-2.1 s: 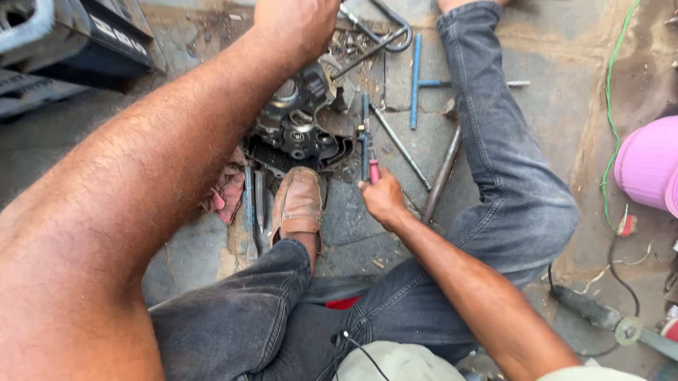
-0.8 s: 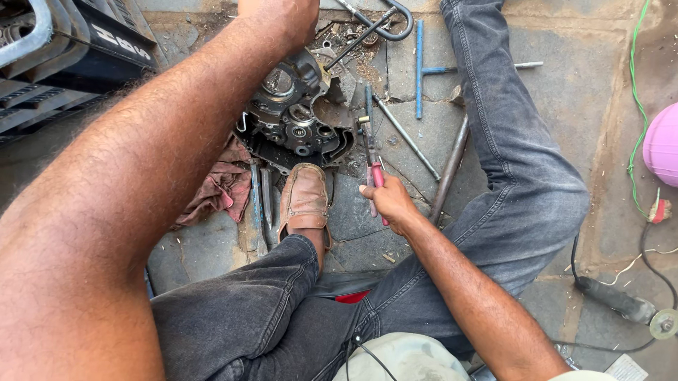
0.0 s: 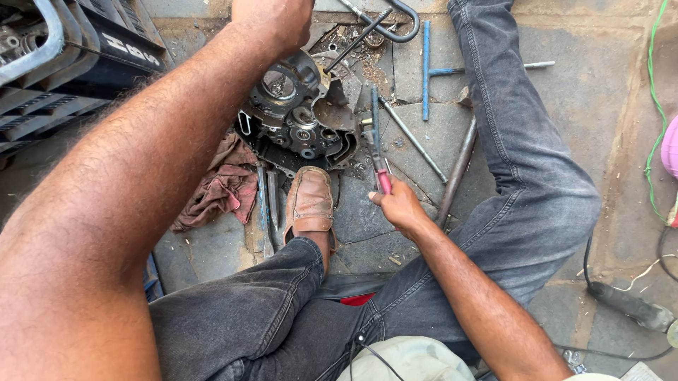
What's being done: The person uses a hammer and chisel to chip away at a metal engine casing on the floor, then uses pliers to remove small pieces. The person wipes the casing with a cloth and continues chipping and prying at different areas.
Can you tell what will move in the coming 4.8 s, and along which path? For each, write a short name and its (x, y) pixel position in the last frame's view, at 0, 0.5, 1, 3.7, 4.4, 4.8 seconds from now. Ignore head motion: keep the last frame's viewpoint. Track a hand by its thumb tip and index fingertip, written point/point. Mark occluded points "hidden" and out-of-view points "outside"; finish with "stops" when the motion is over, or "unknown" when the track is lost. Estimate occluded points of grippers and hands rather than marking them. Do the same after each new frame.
pink-handled pliers: (381, 175) (388, 161) (385, 154) (389, 141) (385, 139) (381, 145)
left hand: (300, 23)/(290, 16) (303, 22)/(295, 12) (305, 21)/(292, 15) (333, 9)/outside (252, 69)/(245, 18) (250, 70)/(242, 18)
right hand: (370, 195)/(383, 179) (372, 174)/(374, 175) (367, 167)/(371, 166) (373, 160)/(384, 150) (374, 161)/(386, 158) (371, 164)/(386, 159)

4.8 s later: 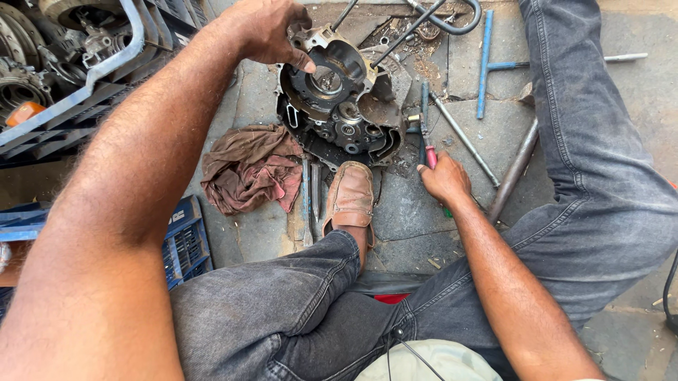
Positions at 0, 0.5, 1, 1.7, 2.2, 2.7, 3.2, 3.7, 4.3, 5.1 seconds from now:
metal engine casing: (341, 104) (342, 100) (342, 100) (341, 93) (338, 98) (339, 98) (349, 89) (342, 70) (351, 64) (337, 57)
pink-handled pliers: (429, 148) (430, 148) (430, 145) (433, 165) (449, 157) (433, 152) stops
left hand: (306, 72)/(303, 24) (276, 41)/(261, 5) (286, 135)/(270, 108) (294, 125)/(285, 115) (295, 128)/(292, 123) (297, 128)/(295, 122) (303, 100)/(296, 100) (301, 54)/(265, 26) (316, 112)/(326, 113) (320, 142)/(301, 114)
right hand: (420, 168)/(437, 164) (420, 166)/(435, 166) (420, 161)/(436, 160) (435, 175)/(441, 169) (459, 168)/(472, 163) (380, 143)/(408, 120) (400, 134)/(403, 130) (378, 135)/(381, 146) (384, 169)/(390, 164) (427, 98)/(436, 85)

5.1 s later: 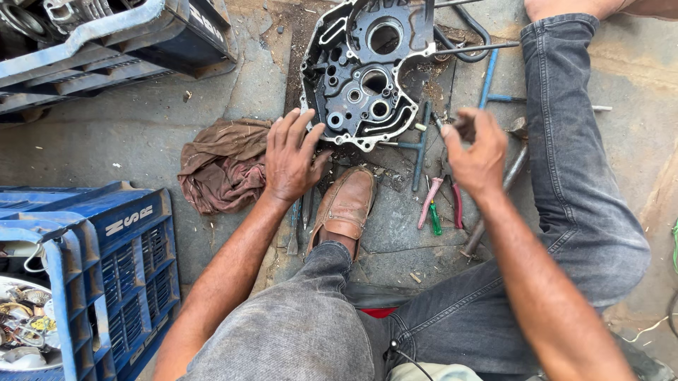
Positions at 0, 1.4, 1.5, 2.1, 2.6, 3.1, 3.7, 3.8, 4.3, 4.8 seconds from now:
metal engine casing: (366, 72) (352, 73) (350, 95) (372, 178) (375, 108) (380, 95) (376, 100) (377, 103) stops
left hand: (329, 153)/(320, 122) (303, 150)/(296, 124) (301, 170)/(295, 153) (307, 200)/(313, 157) (321, 95)/(329, 58) (321, 48)/(315, 32) (329, 101)/(310, 85) (331, 101)/(311, 85) (324, 108)/(301, 86) (342, 129)/(335, 126)
right hand: (447, 128)/(456, 118) (465, 53)/(468, 58) (476, 91)/(475, 97) (483, 170)/(482, 167) (474, 103)/(479, 108) (469, 72)/(475, 77) (463, 91)/(470, 93) (465, 100)/(471, 101) (465, 134)/(466, 126) (465, 137)/(464, 130)

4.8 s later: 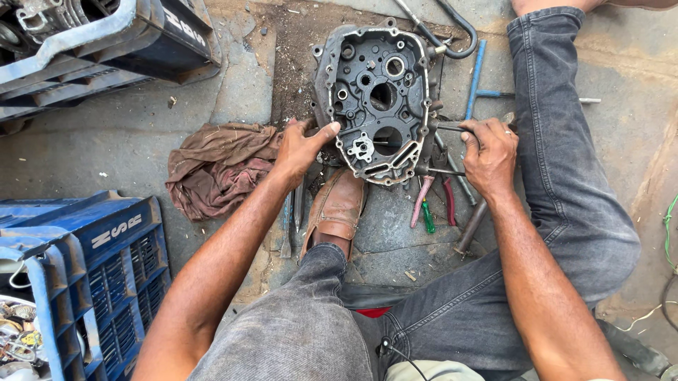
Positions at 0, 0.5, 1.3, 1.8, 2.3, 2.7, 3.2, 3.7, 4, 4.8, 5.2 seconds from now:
metal engine casing: (375, 104) (377, 106) (379, 118) (377, 117) (376, 114) (374, 115) (383, 114) stops
dirty reddish-brown rag: (222, 169) (222, 169) (222, 169) (222, 169) (222, 169) (222, 169) (222, 169) (253, 161) (262, 156) (261, 169) (261, 169)
left hand: (336, 128)/(328, 123) (335, 128)/(323, 127) (339, 146)/(326, 140) (336, 146)/(310, 132) (337, 143)/(318, 130) (335, 143)/(309, 124) (260, 150)/(252, 151) (233, 158)/(240, 137) (242, 157)/(223, 153) (295, 186)/(277, 187) (296, 189)/(277, 185)
right hand: (463, 134)/(462, 126) (468, 137)/(465, 129) (465, 148)/(462, 139) (460, 149)/(459, 140) (461, 148)/(458, 142) (457, 151)/(457, 141) (483, 155)/(489, 145) (410, 208)/(411, 196) (396, 247)/(391, 237) (399, 242)/(396, 225) (399, 241)/(396, 223)

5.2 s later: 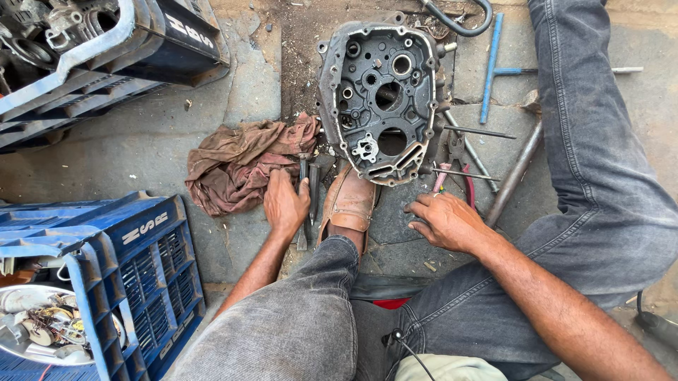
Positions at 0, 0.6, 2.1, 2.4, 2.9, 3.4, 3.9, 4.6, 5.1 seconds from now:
short steel punch: (315, 193) (312, 185) (282, 152) (329, 93) (353, 63) (358, 56) (334, 59) (296, 107) (251, 143)
left hand: (308, 181)/(290, 179) (320, 190)/(300, 184) (278, 151)/(269, 138) (331, 97)/(316, 74) (359, 71)/(349, 48) (365, 67)/(358, 40) (324, 53)/(320, 33) (272, 98)/(291, 93) (262, 143)/(240, 131)
right hand: (411, 228)/(408, 211) (410, 228)/(407, 210) (425, 238)/(429, 223) (427, 230)/(429, 214) (423, 225)/(426, 209) (423, 224)/(425, 208) (423, 223)/(425, 207) (418, 223)/(423, 206) (417, 222)/(422, 205)

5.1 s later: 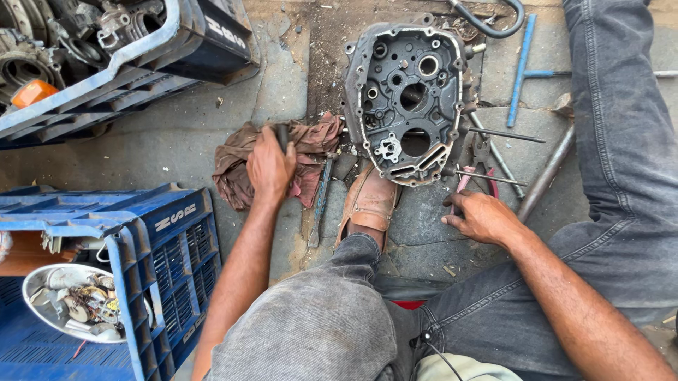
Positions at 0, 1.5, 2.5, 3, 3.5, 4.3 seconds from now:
long bluish steel chisel: (321, 201) (332, 58) (362, 51) (363, 51) (364, 55) (366, 59)
left hand: (290, 141)/(270, 129) (349, 67)/(330, 45) (373, 63)/(359, 42) (377, 64)/(360, 41) (378, 66)/(363, 43) (379, 71)/(367, 47)

